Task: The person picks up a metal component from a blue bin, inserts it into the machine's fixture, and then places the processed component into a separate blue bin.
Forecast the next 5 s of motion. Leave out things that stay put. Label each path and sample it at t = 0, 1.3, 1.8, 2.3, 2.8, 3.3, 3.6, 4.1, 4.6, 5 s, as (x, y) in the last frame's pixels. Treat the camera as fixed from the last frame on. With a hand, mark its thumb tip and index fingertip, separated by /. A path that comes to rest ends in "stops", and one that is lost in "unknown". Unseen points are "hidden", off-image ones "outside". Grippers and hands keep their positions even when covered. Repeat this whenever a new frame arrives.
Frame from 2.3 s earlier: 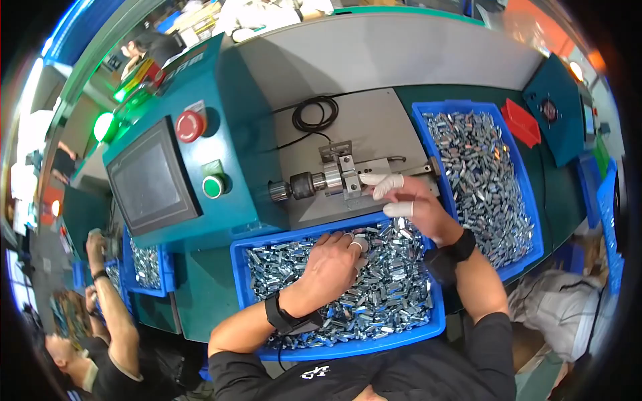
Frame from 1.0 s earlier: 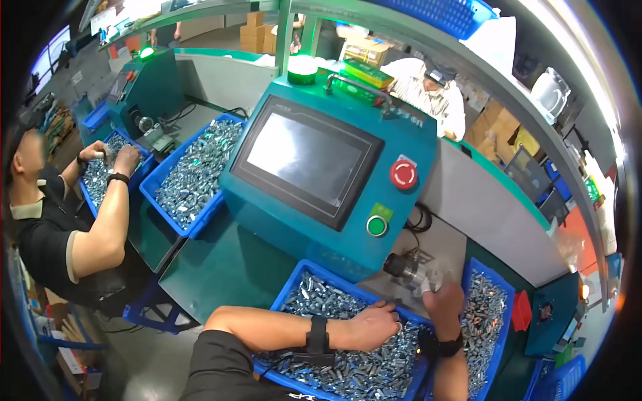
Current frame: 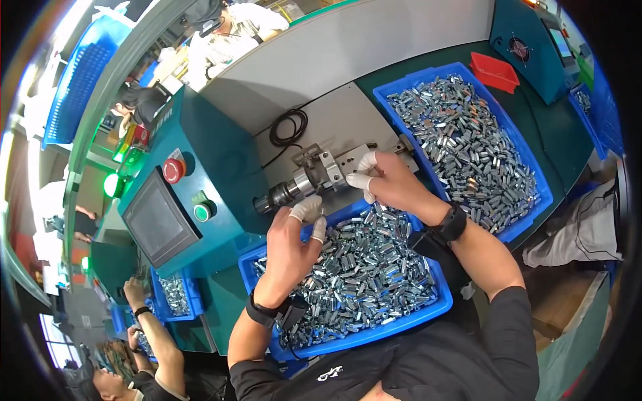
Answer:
sliding metal fixture block: (342, 167) (342, 167) (333, 168) (326, 172) (330, 171) (328, 170) (321, 163) (347, 164) stops
small silver metal component: (319, 215) (323, 184) hidden hidden hidden hidden (319, 154) (376, 143) hidden hidden
left hand: (321, 224)/(320, 213) (338, 208)/(340, 186) (361, 258)/(359, 248) (357, 261)/(352, 252) (351, 263)/(342, 258) (352, 265)/(349, 256) (346, 265)/(347, 251) (341, 268)/(343, 257) (354, 271)/(359, 259) (332, 324)/(340, 315)
right hand: (352, 176)/(363, 182) (363, 197)/(365, 191) (351, 220)/(340, 202) (348, 220)/(339, 207) (345, 216)/(342, 201) (336, 199)/(333, 186) (329, 170)/(332, 161) (379, 143)/(388, 138) (448, 150)/(453, 145) (440, 210)/(449, 210)

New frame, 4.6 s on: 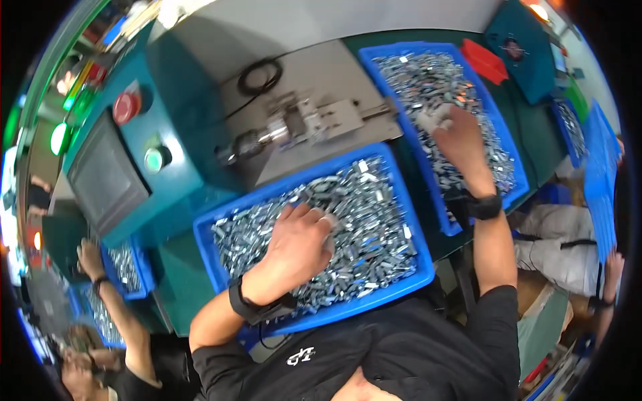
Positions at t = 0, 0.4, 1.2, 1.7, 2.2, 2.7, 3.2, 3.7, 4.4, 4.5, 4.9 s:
small silver metal component: hidden hidden hidden hidden hidden (288, 137) (306, 122) (297, 122) (292, 129) (305, 129) hidden
left hand: (321, 241)/(328, 228) (299, 300)/(306, 289) (273, 286)/(291, 272) (273, 276)/(286, 262) (274, 263)/(284, 245) (285, 143)/(286, 131) (296, 129)/(298, 116) (281, 126)/(287, 114) (281, 135)/(292, 119) (292, 143)/(301, 122) (315, 233)/(316, 215)
right hand: (428, 124)/(434, 120) (418, 180)/(427, 182) (370, 226)/(381, 219) (370, 231)/(378, 225) (365, 237)/(372, 228) (361, 111)/(353, 116) (356, 130)/(350, 131) (340, 140)/(340, 138) (331, 149)/(333, 144) (345, 144)/(345, 140) (327, 177)/(317, 158)

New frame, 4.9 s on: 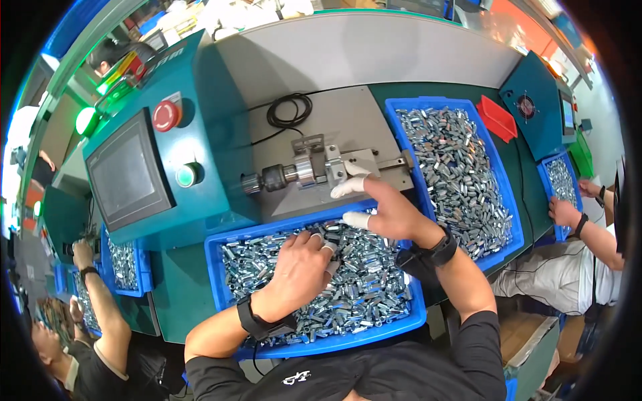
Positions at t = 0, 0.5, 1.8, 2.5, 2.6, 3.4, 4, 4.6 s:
small silver metal component: hidden hidden hidden (333, 223) (324, 224) (329, 188) (333, 161) hidden
left hand: (326, 266)/(330, 249) (324, 268)/(320, 253) (316, 256)/(318, 245) (327, 237)/(332, 213) (324, 236)/(327, 213) (319, 187)/(323, 175) (323, 166)/(335, 155) (348, 259)/(344, 244)
right hand: (347, 216)/(341, 196) (338, 222)/(339, 205) (311, 171)/(315, 162) (434, 154)/(448, 152) (428, 151)/(442, 148) (371, 183)/(371, 170) (376, 186)/(378, 175) (353, 208)/(345, 189)

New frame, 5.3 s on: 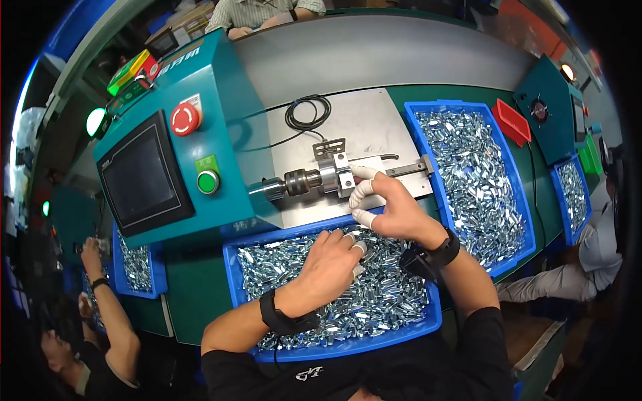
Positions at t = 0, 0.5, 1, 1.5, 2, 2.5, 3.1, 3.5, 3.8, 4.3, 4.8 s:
sliding metal fixture block: (355, 173) (355, 175) (353, 170) (374, 173) (374, 173) (374, 173) (374, 173) (368, 171) (366, 172) (358, 175) (355, 171)
small silver metal component: hidden hidden (347, 155) (398, 150) hidden hidden hidden hidden hidden hidden hidden
small silver metal component: hidden hidden hidden (356, 237) (347, 195) (345, 165) (349, 168) (348, 168) hidden hidden hidden
left hand: (353, 266)/(356, 255) (351, 271)/(355, 258) (347, 248)/(354, 239) (349, 245)/(353, 236) (343, 203)/(336, 193) (338, 173)/(345, 158) (337, 175)/(352, 160) (336, 180)/(351, 163) (346, 246)/(347, 235) (352, 280)/(347, 269) (353, 286)/(353, 272)
right hand: (358, 214)/(354, 202) (366, 181)/(366, 178) (353, 159)/(355, 136) (406, 155)/(414, 148) (445, 194)/(444, 202) (450, 158)/(447, 153) (396, 185)/(394, 178) (374, 192)/(369, 180) (371, 219)/(350, 205) (367, 227)/(350, 209) (370, 216)/(360, 202)

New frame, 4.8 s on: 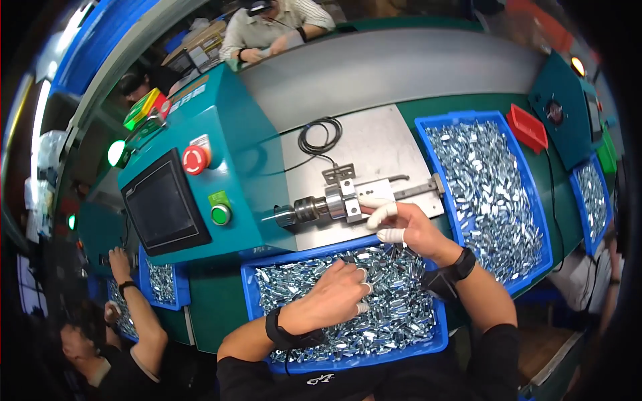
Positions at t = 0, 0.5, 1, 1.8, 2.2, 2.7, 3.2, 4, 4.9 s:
sliding metal fixture block: (363, 197) (371, 197) (373, 194) (388, 201) (388, 201) (388, 201) (388, 201) (368, 200) (373, 199)
small silver metal component: hidden hidden hidden (357, 251) (367, 198) hidden hidden hidden hidden
left hand: (364, 305)/(364, 292) (375, 296)/(375, 292) (374, 304)/(376, 299) (353, 261)/(358, 250) (354, 208)/(358, 196) (357, 195)/(367, 184) (369, 201)/(370, 199) (373, 292)/(373, 283) (379, 287)/(381, 282)
right hand: (380, 240)/(370, 227) (389, 192)/(378, 176) (376, 199)/(378, 175) (460, 164)/(472, 169) (448, 167)/(452, 170) (450, 172)/(452, 171) (437, 182)/(438, 184) (373, 246)/(363, 233) (391, 223)/(389, 219)

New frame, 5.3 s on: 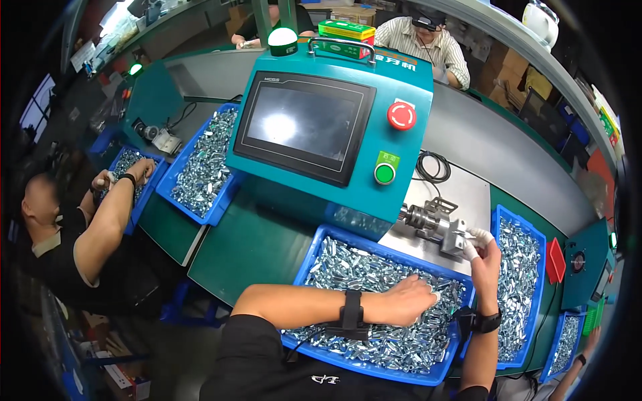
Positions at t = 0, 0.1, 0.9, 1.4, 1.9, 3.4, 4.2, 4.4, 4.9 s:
sliding metal fixture block: (459, 240) (459, 239) (457, 241) (457, 241) (457, 241) (457, 241) (452, 237) (452, 237) (443, 235)
small silver metal component: hidden hidden (420, 279) (450, 235) (449, 228) hidden hidden hidden hidden
left hand: (412, 308)/(424, 303) (410, 308)/(422, 303) (416, 286)/(420, 277) (442, 241)/(451, 232) (443, 227)/(452, 224) (411, 313)/(409, 303) (407, 324)/(418, 321) (405, 325)/(417, 320) (398, 324)/(412, 318)
right hand: (464, 242)/(468, 235) (456, 239)/(465, 229) (502, 261)/(509, 263) (499, 267)/(501, 265) (492, 270)/(493, 267) (496, 273)/(496, 272) (446, 271)/(448, 263) (445, 269)/(448, 263) (450, 252)/(458, 250)

